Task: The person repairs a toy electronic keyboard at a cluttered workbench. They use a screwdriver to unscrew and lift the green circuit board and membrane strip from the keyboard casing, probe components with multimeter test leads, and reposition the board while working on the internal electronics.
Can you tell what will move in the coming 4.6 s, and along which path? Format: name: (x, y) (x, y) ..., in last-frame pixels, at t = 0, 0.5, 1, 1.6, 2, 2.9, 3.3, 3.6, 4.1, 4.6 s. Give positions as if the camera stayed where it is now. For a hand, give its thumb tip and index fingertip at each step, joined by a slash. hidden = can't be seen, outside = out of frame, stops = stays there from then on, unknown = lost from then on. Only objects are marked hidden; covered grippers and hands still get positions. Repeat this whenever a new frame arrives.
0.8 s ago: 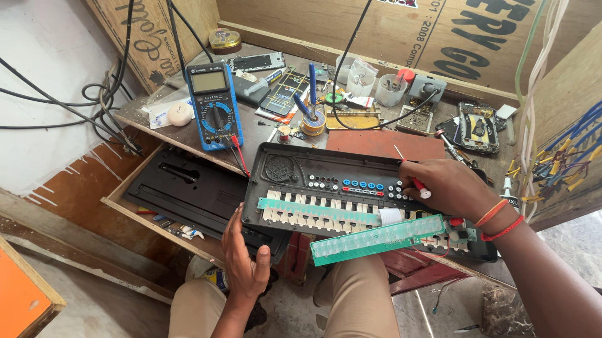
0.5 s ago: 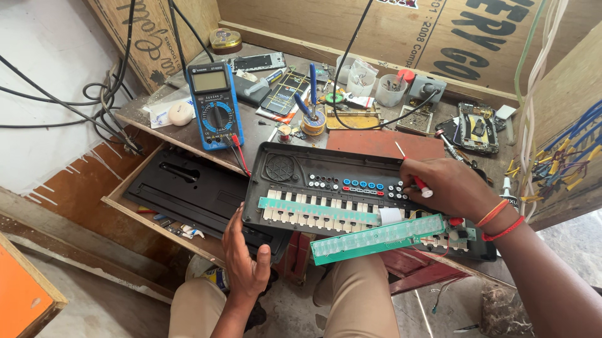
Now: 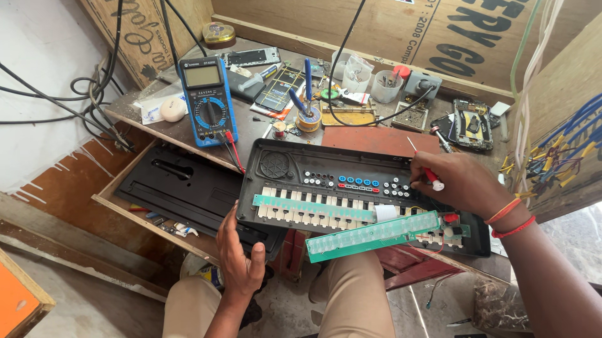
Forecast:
red screwdriver with white cap: (426, 169) (426, 171) (421, 174) (405, 169) (413, 170) (413, 171) (427, 163) (474, 175) (508, 195) (499, 197)
right hand: (416, 189)/(420, 174) (416, 188)/(421, 176) (424, 186)/(417, 177) (405, 183)/(400, 171) (411, 181)/(408, 174) (410, 183)/(407, 173) (412, 178)/(417, 167) (442, 179)/(455, 174) (474, 191)/(489, 199) (464, 193)/(480, 200)

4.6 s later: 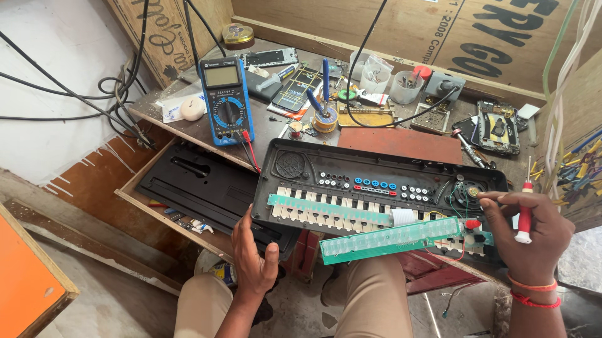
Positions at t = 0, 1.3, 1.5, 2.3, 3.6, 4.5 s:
red screwdriver with white cap: (526, 205) (503, 207) (421, 192) (347, 173) (340, 166) (344, 165)
right hand: (486, 199)/(505, 207) (462, 211)/(475, 204) (401, 206)/(408, 195) (363, 181)/(349, 177) (339, 182)/(339, 169) (350, 182)/(344, 171)

